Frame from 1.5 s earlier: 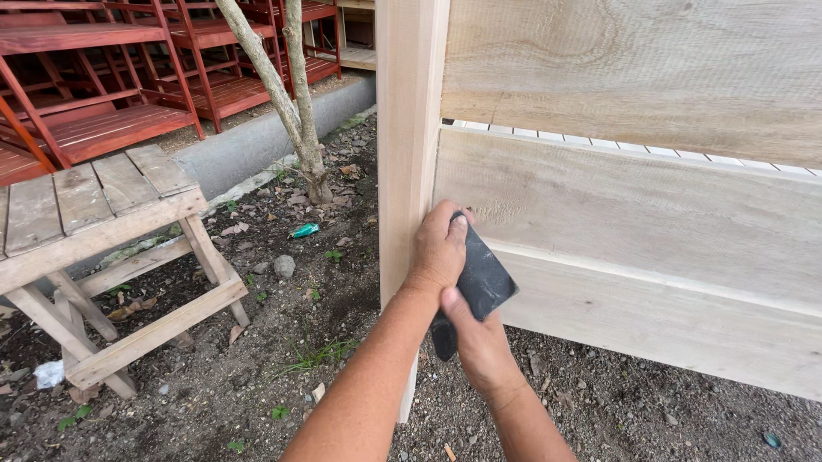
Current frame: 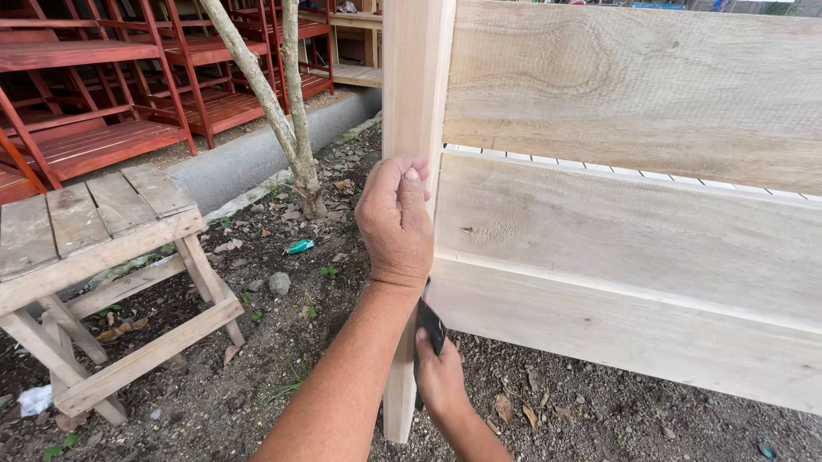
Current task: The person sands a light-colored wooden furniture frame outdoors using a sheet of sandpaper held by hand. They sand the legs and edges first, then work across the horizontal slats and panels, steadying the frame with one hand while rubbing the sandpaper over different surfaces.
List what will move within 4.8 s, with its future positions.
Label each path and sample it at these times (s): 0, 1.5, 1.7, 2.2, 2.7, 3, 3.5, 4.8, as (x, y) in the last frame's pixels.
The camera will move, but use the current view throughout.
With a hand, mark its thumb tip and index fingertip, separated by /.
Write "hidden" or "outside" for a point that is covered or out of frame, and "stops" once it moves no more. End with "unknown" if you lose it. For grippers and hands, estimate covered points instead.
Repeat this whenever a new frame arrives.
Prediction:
dark gray sandpaper sheet: (430, 329) (431, 298) (433, 314) (662, 179) outside outside outside outside
left hand: (409, 170)/(422, 166) (392, 137)/(407, 130) (414, 133)/(429, 126) (473, 118)/(479, 94) (628, 89)/(602, 20) outside outside outside
right hand: (422, 319)/(412, 311) (421, 289)/(417, 279) (436, 293)/(422, 289) (632, 207)/(689, 153) outside outside outside outside

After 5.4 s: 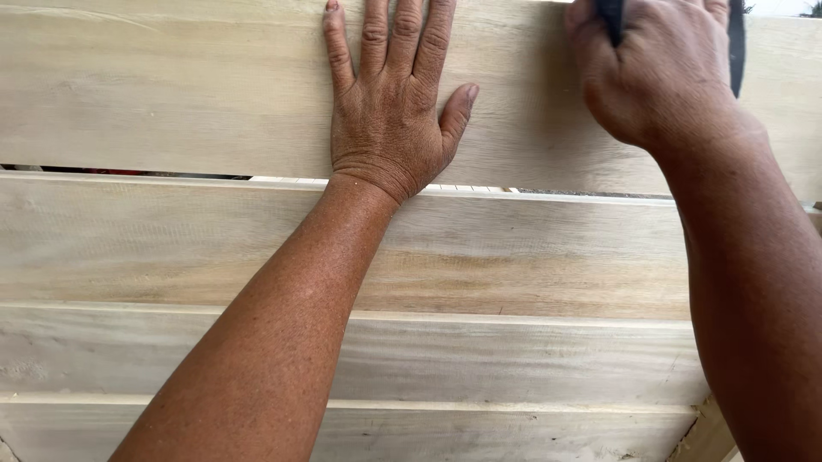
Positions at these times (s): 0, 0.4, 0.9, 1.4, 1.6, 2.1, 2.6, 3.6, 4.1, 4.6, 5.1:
dark gray sandpaper sheet: (674, 19) outside outside outside outside outside outside outside outside outside outside
left hand: (470, 86)/outside (466, 87)/outside (441, 91)/outside (440, 90)/outside (436, 84)/outside (434, 83)/outside (440, 79)/outside (440, 83)/outside (388, 97)/(330, 3) (248, 76)/outside (177, 70)/outside
right hand: outside/(600, 17) outside outside outside/(559, 15) outside/(657, 16) outside/(500, 34) outside/(594, 28) outside/(783, 20) outside/(570, 29) outside/(310, 22) outside/(530, 28)

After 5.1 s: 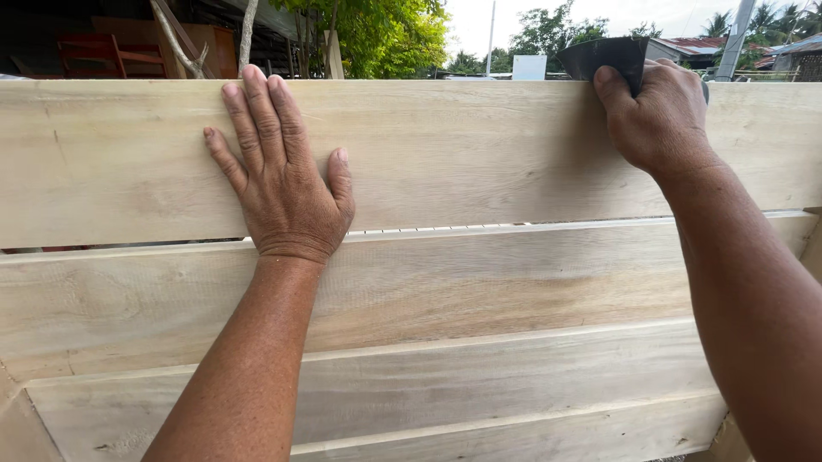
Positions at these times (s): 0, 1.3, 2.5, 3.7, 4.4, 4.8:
dark gray sandpaper sheet: (619, 64) (433, 82) (540, 137) (820, 100) outside (748, 117)
left hand: (335, 148)/(267, 80) (321, 153)/(259, 81) (457, 126)/(420, 58) (459, 130)/(426, 66) stops
right hand: (598, 65)/(604, 96) (391, 103)/(390, 55) (493, 169)/(500, 117) (774, 105)/outside (776, 106)/outside (711, 148)/(728, 92)

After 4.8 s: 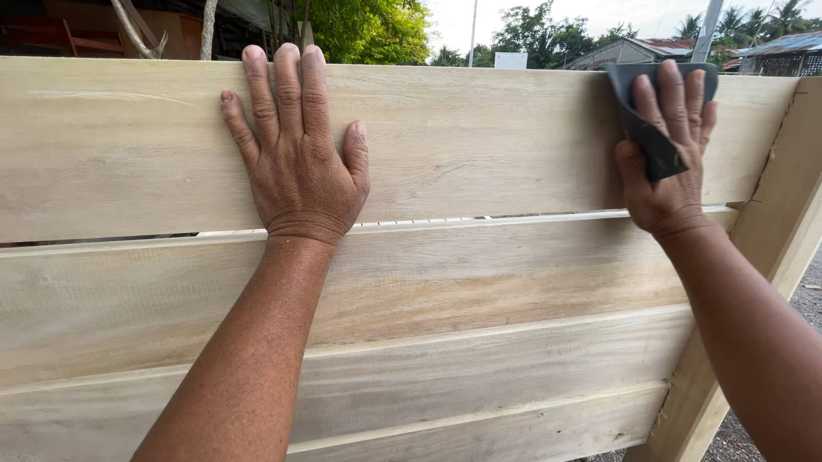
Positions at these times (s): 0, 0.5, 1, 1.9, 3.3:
dark gray sandpaper sheet: (659, 110) (532, 102) (730, 113) (454, 157) (456, 119)
left hand: (358, 119)/(307, 50) (359, 122)/(306, 50) (359, 118)/(306, 49) (344, 120)/(309, 52) (287, 109)/(258, 46)
right hand: (625, 142)/(641, 84) (505, 134)/(522, 80) (688, 110)/(747, 87) (423, 185)/(433, 137) (408, 137)/(421, 75)

